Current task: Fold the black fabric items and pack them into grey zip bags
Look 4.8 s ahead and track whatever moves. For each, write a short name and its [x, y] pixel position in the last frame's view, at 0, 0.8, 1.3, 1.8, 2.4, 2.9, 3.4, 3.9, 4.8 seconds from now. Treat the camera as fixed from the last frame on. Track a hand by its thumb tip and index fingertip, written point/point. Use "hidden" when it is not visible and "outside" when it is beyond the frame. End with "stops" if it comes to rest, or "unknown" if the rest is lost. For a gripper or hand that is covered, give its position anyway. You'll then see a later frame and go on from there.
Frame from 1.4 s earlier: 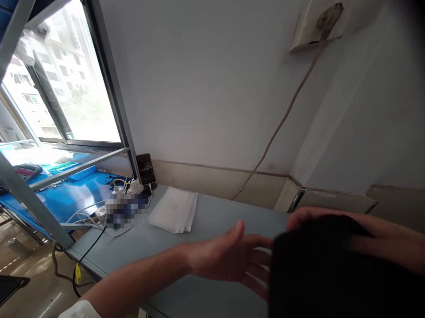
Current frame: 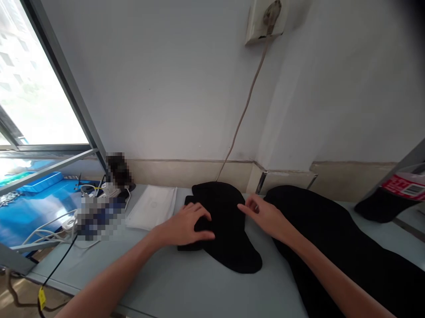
black fabric balaclava: [224, 226] [217, 211] [223, 194] [221, 257] [220, 265] [217, 268] [218, 231] [222, 262] [230, 264]
left hand: [212, 235]/[210, 220] [182, 225]/[197, 219] [180, 191]/[191, 181] [201, 234]/[205, 237] [202, 216]/[199, 212] [203, 234]/[203, 229] [204, 215]/[205, 214] [204, 223]/[207, 224] [213, 222]/[215, 208]
right hand: [240, 202]/[247, 208] [245, 204]/[242, 204] [270, 202]/[257, 184] unknown

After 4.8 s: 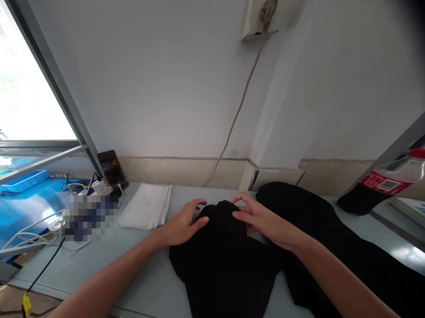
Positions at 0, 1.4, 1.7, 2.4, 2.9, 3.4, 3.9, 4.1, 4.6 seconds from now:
black fabric balaclava: [224, 261] [208, 243] [211, 252] [220, 242] [216, 218] [209, 206] [211, 223] [216, 222] [216, 221]
left hand: [208, 219]/[210, 205] [187, 220]/[202, 207] [194, 225]/[206, 220] [205, 229]/[209, 222] [209, 247]/[211, 234] [199, 218]/[200, 221] [197, 205]/[195, 213] [194, 204]/[194, 205] [197, 210]/[195, 200]
right hand: [231, 210]/[231, 207] [246, 272]/[214, 234] [235, 252]/[229, 261] [224, 217]/[221, 217] [227, 252]/[224, 235] [233, 227]/[216, 213] [225, 209]/[235, 223] [230, 201]/[231, 214] [230, 205]/[227, 209]

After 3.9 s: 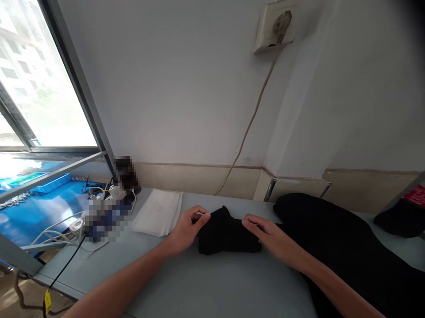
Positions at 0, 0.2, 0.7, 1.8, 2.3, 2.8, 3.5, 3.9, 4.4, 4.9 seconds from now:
black fabric balaclava: [226, 233] [231, 233] [231, 231] [229, 233] [226, 228] [226, 241] [244, 266] [254, 258] [251, 248] [245, 250]
grey ROCKBROS zip bag: [157, 212] [157, 212] [157, 212] [157, 212] [157, 212] [157, 212] [157, 212] [156, 211] [166, 208] [199, 231]
left hand: [211, 213]/[209, 221] [208, 212]/[207, 213] [211, 219]/[208, 208] [204, 228]/[217, 230] [211, 231]/[216, 222] [218, 237]/[217, 229] [221, 242]/[226, 226] [186, 204]/[185, 201] [180, 203]/[180, 207] [209, 215]/[206, 223]
right hand: [241, 220]/[252, 236] [246, 211]/[247, 225] [246, 216]/[243, 219] [240, 220]/[235, 214] [236, 223]/[236, 217] [229, 244]/[220, 220] [230, 252]/[229, 240] [237, 239]/[235, 239] [239, 228]/[235, 231] [233, 230]/[227, 224]

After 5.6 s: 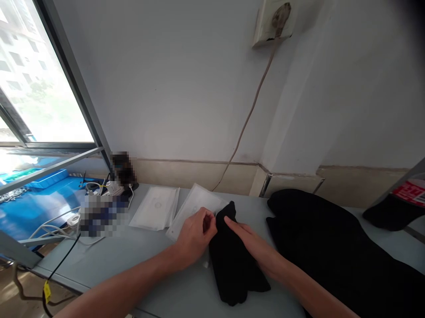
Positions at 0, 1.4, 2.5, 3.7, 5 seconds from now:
black fabric balaclava: [232, 256] [242, 263] [212, 198] [226, 225] [234, 241]
grey ROCKBROS zip bag: [196, 216] [213, 231] [196, 195] [213, 227] [233, 239]
left hand: [215, 221]/[214, 225] [217, 225]/[214, 222] [199, 199]/[198, 198] [203, 200]/[208, 209] [231, 243]/[234, 237]
right hand: [221, 218]/[216, 231] [223, 218]/[220, 224] [229, 217]/[222, 218] [225, 222]/[217, 214] [226, 230]/[223, 225]

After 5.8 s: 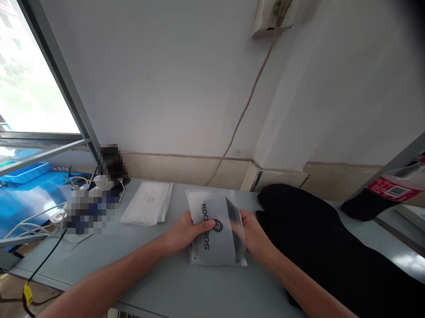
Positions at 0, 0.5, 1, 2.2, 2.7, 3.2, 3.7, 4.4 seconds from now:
grey ROCKBROS zip bag: [216, 228] [216, 235] [212, 222] [212, 250] [217, 250] [215, 278] [224, 209] [191, 218]
left hand: [216, 222]/[216, 220] [217, 232]/[217, 227] [211, 212]/[210, 213] [199, 220]/[178, 222] [202, 226]/[203, 225] [212, 227]/[205, 234] [182, 191]/[179, 194] [198, 216]/[203, 201]
right hand: [218, 220]/[217, 219] [221, 229]/[209, 206] [223, 212]/[213, 202] [224, 231]/[237, 234] [224, 210]/[227, 216] [214, 220]/[220, 232] [249, 193]/[248, 205] [214, 232]/[212, 240]

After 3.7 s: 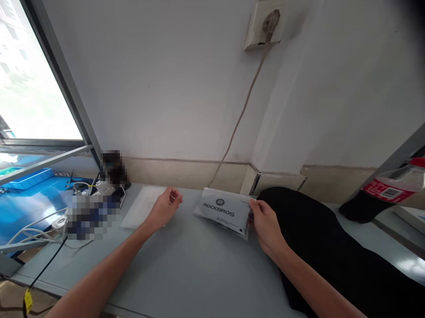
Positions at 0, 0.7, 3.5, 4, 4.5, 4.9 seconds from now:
grey ROCKBROS zip bag: [223, 212] [191, 221] [176, 212] stops
black fabric balaclava: [323, 249] [323, 249] hidden [316, 252] [291, 263] [249, 259]
left hand: [182, 195]/[179, 199] [198, 220]/[203, 205] [191, 210]/[192, 199] [195, 212]/[199, 199] [214, 258]/[218, 213] [219, 224]/[221, 215]
right hand: [247, 197]/[247, 208] [213, 235]/[212, 244] unknown

